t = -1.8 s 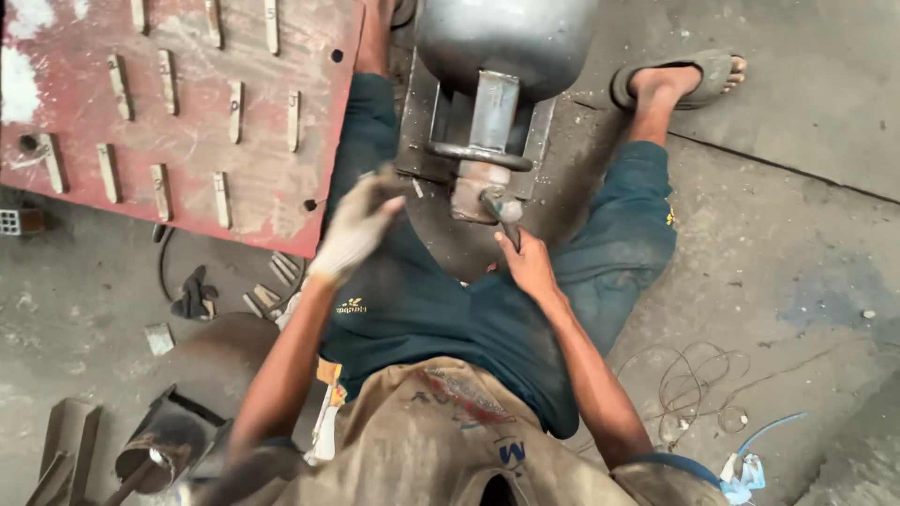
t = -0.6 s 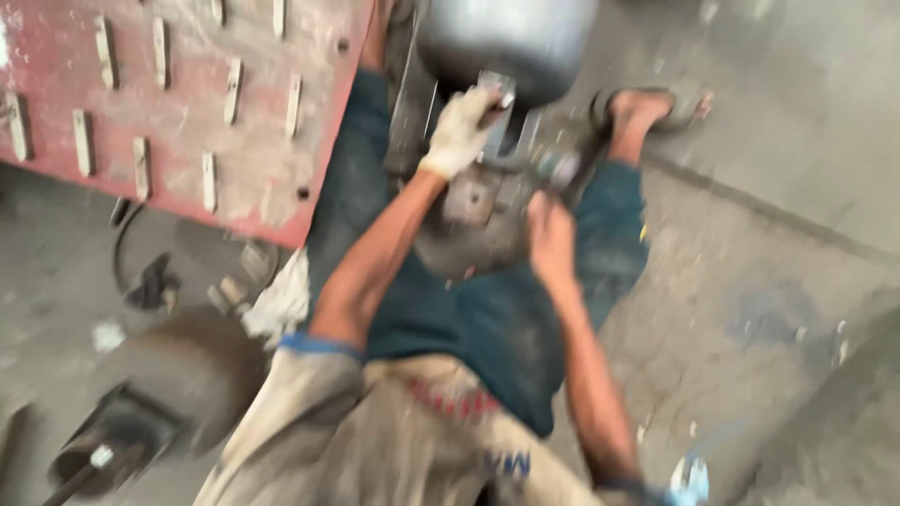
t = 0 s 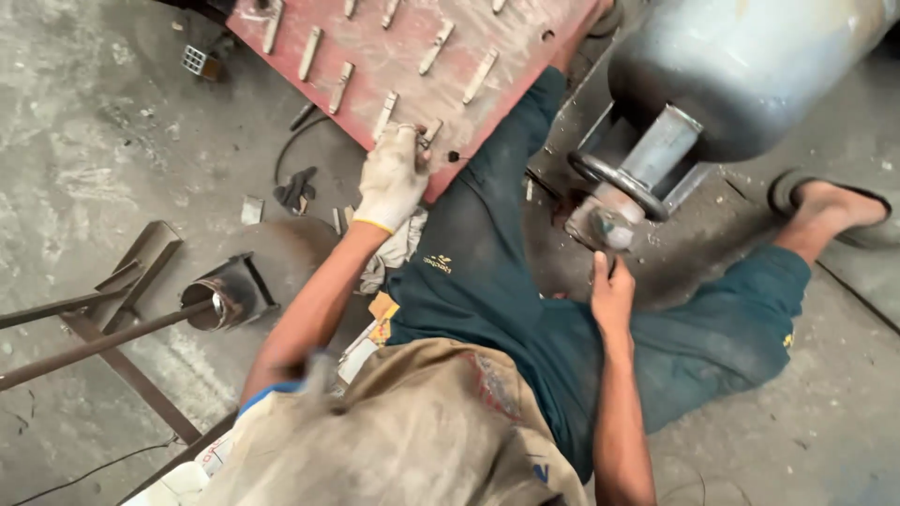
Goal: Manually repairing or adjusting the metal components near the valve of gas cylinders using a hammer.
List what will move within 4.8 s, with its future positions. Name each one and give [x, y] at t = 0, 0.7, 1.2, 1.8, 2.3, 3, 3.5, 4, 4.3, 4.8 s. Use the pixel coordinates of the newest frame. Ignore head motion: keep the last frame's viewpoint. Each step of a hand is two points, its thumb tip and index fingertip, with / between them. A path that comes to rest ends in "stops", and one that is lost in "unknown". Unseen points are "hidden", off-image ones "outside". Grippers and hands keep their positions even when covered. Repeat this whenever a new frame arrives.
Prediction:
steel hammer: [609, 229] [599, 232] [751, 228] [668, 206] [601, 240] [515, 263] [641, 246] [823, 163] [748, 127] [675, 191]
gas cylinder chalked 961: [731, 63] [731, 63] [731, 63] [731, 63] [731, 63] outside [838, 60] [787, 25] [785, 17] [787, 2]
steel number punch 1: [384, 115] [572, 156] [670, 150] [640, 138] [376, 126] [389, 112] [398, 102] stops
left hand: [420, 151]/[416, 131] [561, 156]/[563, 143] [641, 155]/[671, 143] [617, 160]/[642, 137] [378, 143]/[367, 116] [670, 116]/[668, 107] [625, 95]/[617, 96] [606, 96]/[593, 99] [608, 88]/[595, 96] [619, 79]/[599, 65]
right hand: [595, 253]/[594, 260] [597, 256]/[588, 261] [706, 260]/[695, 272] [643, 236]/[639, 248] [589, 262]/[579, 271] [527, 287]/[523, 294] [618, 264]/[608, 270] [753, 180]/[730, 194] [711, 161]/[696, 185] [646, 214]/[640, 220]

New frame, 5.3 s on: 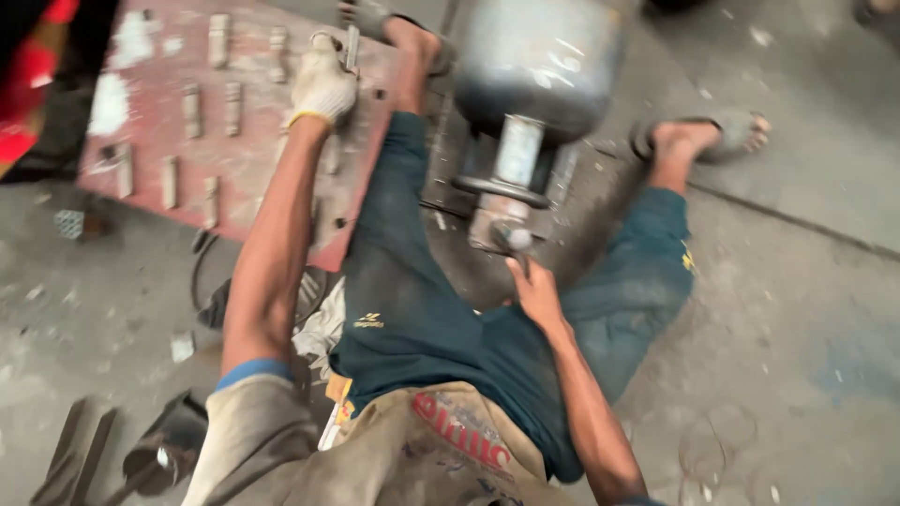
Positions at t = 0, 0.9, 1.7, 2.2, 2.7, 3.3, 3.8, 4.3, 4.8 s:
steel hammer: [512, 236] [873, 234] [519, 228] [513, 232] [553, 204] [546, 172] [542, 233] [523, 244] [573, 204]
steel number punch 5: [350, 48] [534, 144] [336, 66] stops
steel number punch: [278, 53] [278, 53] [278, 53] [313, 35] [528, 148] [502, 138] [298, 48] [286, 61] [286, 61]
steel number punch: [219, 41] [219, 41] [219, 41] [219, 41] [219, 41] [219, 41] [219, 41] [397, 105] [527, 152]
left hand: [355, 71]/[347, 56] [516, 153]/[530, 140] [348, 87]/[339, 66] [326, 63]/[319, 55] [516, 161]/[528, 142] [494, 161]/[507, 136] [311, 65]/[296, 42] [268, 54]/[260, 49] [516, 169]/[528, 153]
right hand: [513, 261]/[518, 261] [628, 163]/[626, 168] [513, 252]/[519, 268] [516, 253]/[519, 263] [546, 229]/[549, 243] [534, 205]/[534, 223] [536, 259]/[535, 276] [523, 269]/[526, 290] [564, 237]/[566, 254]

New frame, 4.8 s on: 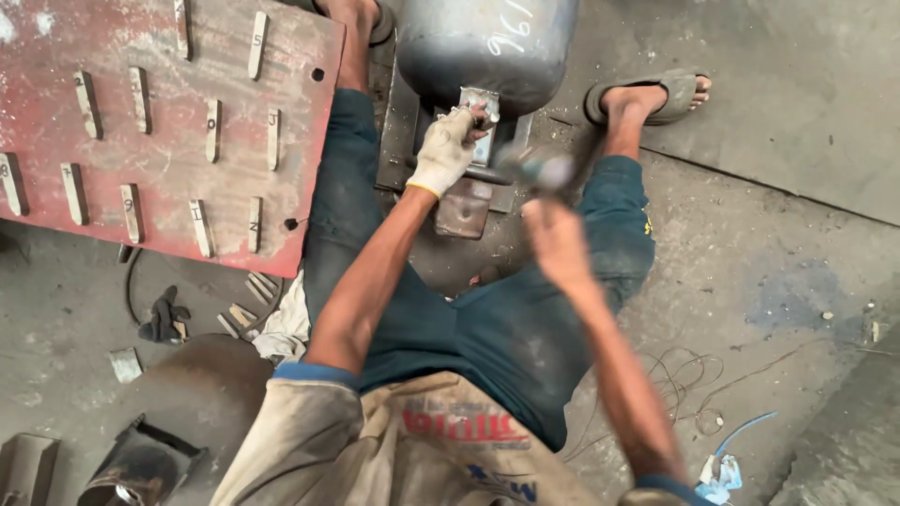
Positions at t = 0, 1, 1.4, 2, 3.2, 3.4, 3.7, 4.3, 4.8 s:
steel hammer: [537, 167] [505, 193] [495, 193] [485, 189] [495, 192] [508, 195] [508, 194] [482, 195] [526, 155]
steel number punch: [485, 117] [190, 20] [97, 13] stops
steel number punch: [141, 100] [141, 100] [270, 93] [425, 85] [413, 85] [212, 90] [76, 80] [145, 85] [145, 85]
steel number punch 6/9: [132, 214] [132, 214] [132, 214] [132, 214] [132, 214] [132, 214] [170, 192] [236, 153] [481, 106]
left hand: [471, 131]/[482, 114] [228, 32]/[216, 1] [131, 42]/[98, 19] [425, 103]/[416, 91] [405, 108]/[401, 83] [239, 103]/[227, 70] [155, 117]/[116, 100] [261, 159]/[248, 133] [473, 123]/[483, 96]
right hand: [532, 205]/[535, 220] [501, 218]/[506, 228] [491, 220]/[495, 240] [483, 220]/[488, 239] [492, 220]/[493, 225] [501, 224]/[502, 244] [505, 223]/[503, 245] [496, 225]/[494, 246] [529, 195]/[530, 215]

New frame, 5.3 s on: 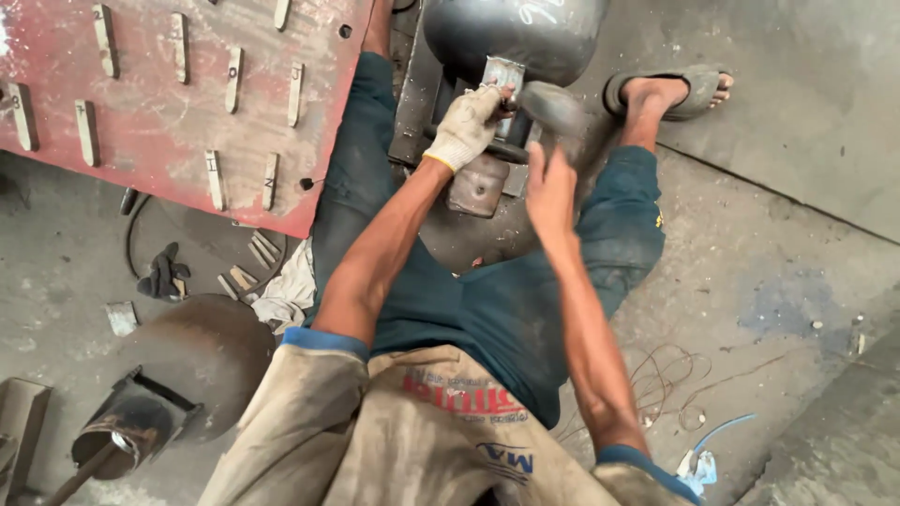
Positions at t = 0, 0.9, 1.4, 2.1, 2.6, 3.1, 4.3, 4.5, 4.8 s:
steel hammer: [554, 110] [581, 173] outside [494, 177] [470, 180] [490, 173] [546, 111] [485, 149] [440, 160]
steel number punch 6/9: [508, 101] [511, 94] [515, 104] [340, 81] [106, 140] stops
steel number punch 3: [295, 94] [295, 94] [295, 94] [295, 94] [295, 94] [304, 61] [476, 93] [387, 80] [250, 82]
left hand: [493, 117]/[506, 96] [492, 106]/[511, 86] [496, 115]/[515, 100] [354, 100]/[351, 73] [129, 153]/[103, 133] [319, 81]/[311, 50] [472, 99]/[478, 82] [392, 89]/[387, 65] [256, 101]/[244, 80]
right hand: [546, 147]/[554, 153] [544, 208]/[536, 221] [761, 176]/[728, 154] [500, 207]/[501, 203] [490, 204]/[488, 220] [481, 204]/[488, 207] [529, 147]/[528, 151] [496, 184]/[500, 182] [457, 189]/[478, 172]

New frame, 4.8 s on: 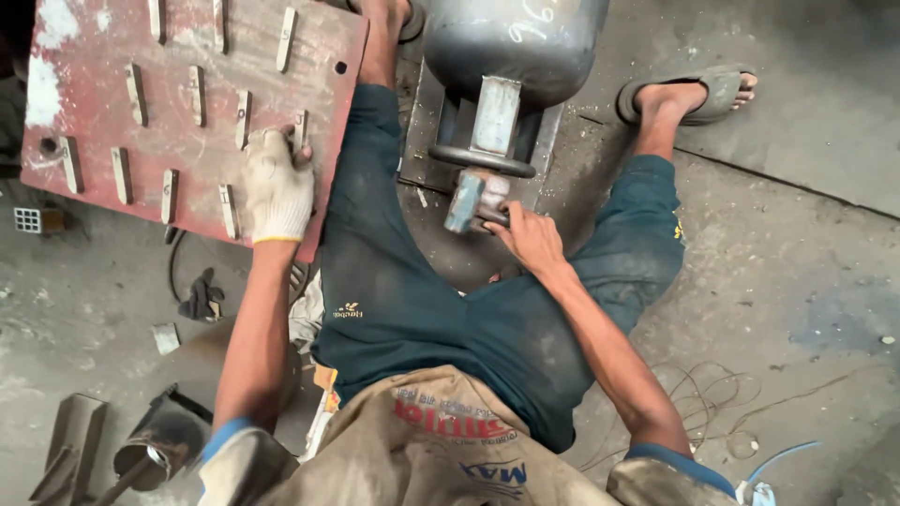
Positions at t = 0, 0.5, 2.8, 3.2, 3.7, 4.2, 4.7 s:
steel hammer: [465, 202] [494, 322] stops
gas cylinder chalked 961: [515, 42] outside hidden hidden hidden hidden hidden
plain steel gas cylinder: hidden hidden outside outside outside [534, 35] [532, 64]
steel number punch 3: [300, 131] [319, 175] stops
left hand: [303, 148]/[293, 131] [465, 136]/[471, 128] [572, 47]/[582, 29] outside [399, 46]/[417, 51] [447, 129]/[446, 128] [436, 160]/[428, 149]
right hand: [491, 222]/[511, 205] [535, 195]/[542, 178] outside outside [529, 117]/[531, 114] [541, 184]/[538, 182] [542, 210]/[553, 199]

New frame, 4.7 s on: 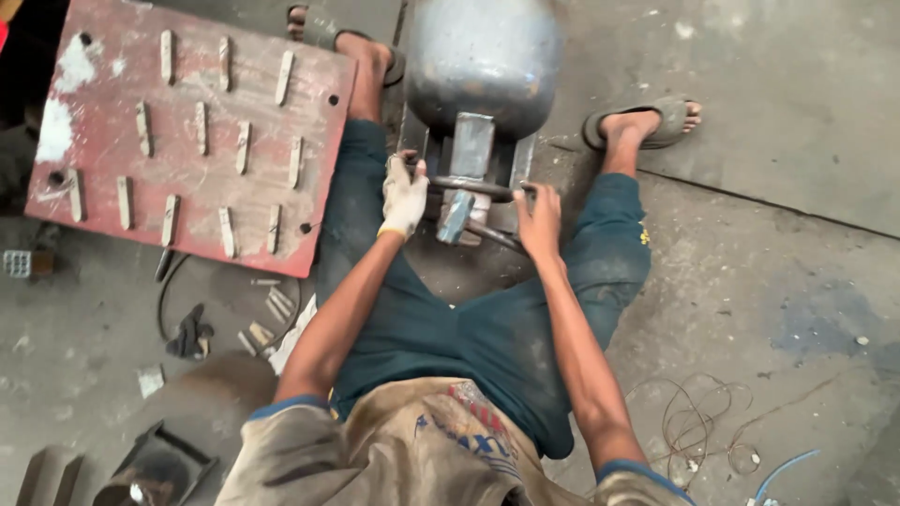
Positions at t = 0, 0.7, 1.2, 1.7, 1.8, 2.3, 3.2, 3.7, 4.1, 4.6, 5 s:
steel hammer: [454, 216] [509, 119] [514, 106] [481, 220] [482, 219] [497, 211] [477, 170] [471, 205] [477, 211] [491, 200] [640, 50]
plain steel gas cylinder: [484, 63] [491, 70] [493, 82] [472, 80] stops
steel number punch 2: [273, 229] [273, 229] [273, 229] [281, 205] [288, 208] [496, 125] [465, 137] [279, 205] [287, 208] stops
steel number punch 1: [226, 232] [226, 232] [226, 232] [226, 232] [226, 232] [226, 232] [226, 232] [226, 232] [229, 173] [483, 127] [479, 130]
left hand: [412, 160]/[405, 154] [443, 148]/[447, 153] [452, 156]/[452, 154] [311, 229]/[287, 208] [302, 237]/[287, 219] [487, 147]/[493, 126] [466, 159]/[471, 137] [292, 231]/[280, 219] [247, 246]/[231, 229] [479, 162]/[488, 144] [479, 157]/[492, 141]
right hand: [509, 196]/[518, 188] [549, 154]/[543, 167] [530, 162]/[531, 179] [503, 256]/[502, 272] [499, 256]/[500, 269] [503, 257]/[501, 275] [503, 221]/[502, 229] [488, 248]/[491, 266] [490, 253]/[493, 271] [501, 248]/[500, 267] [555, 169]/[554, 188]

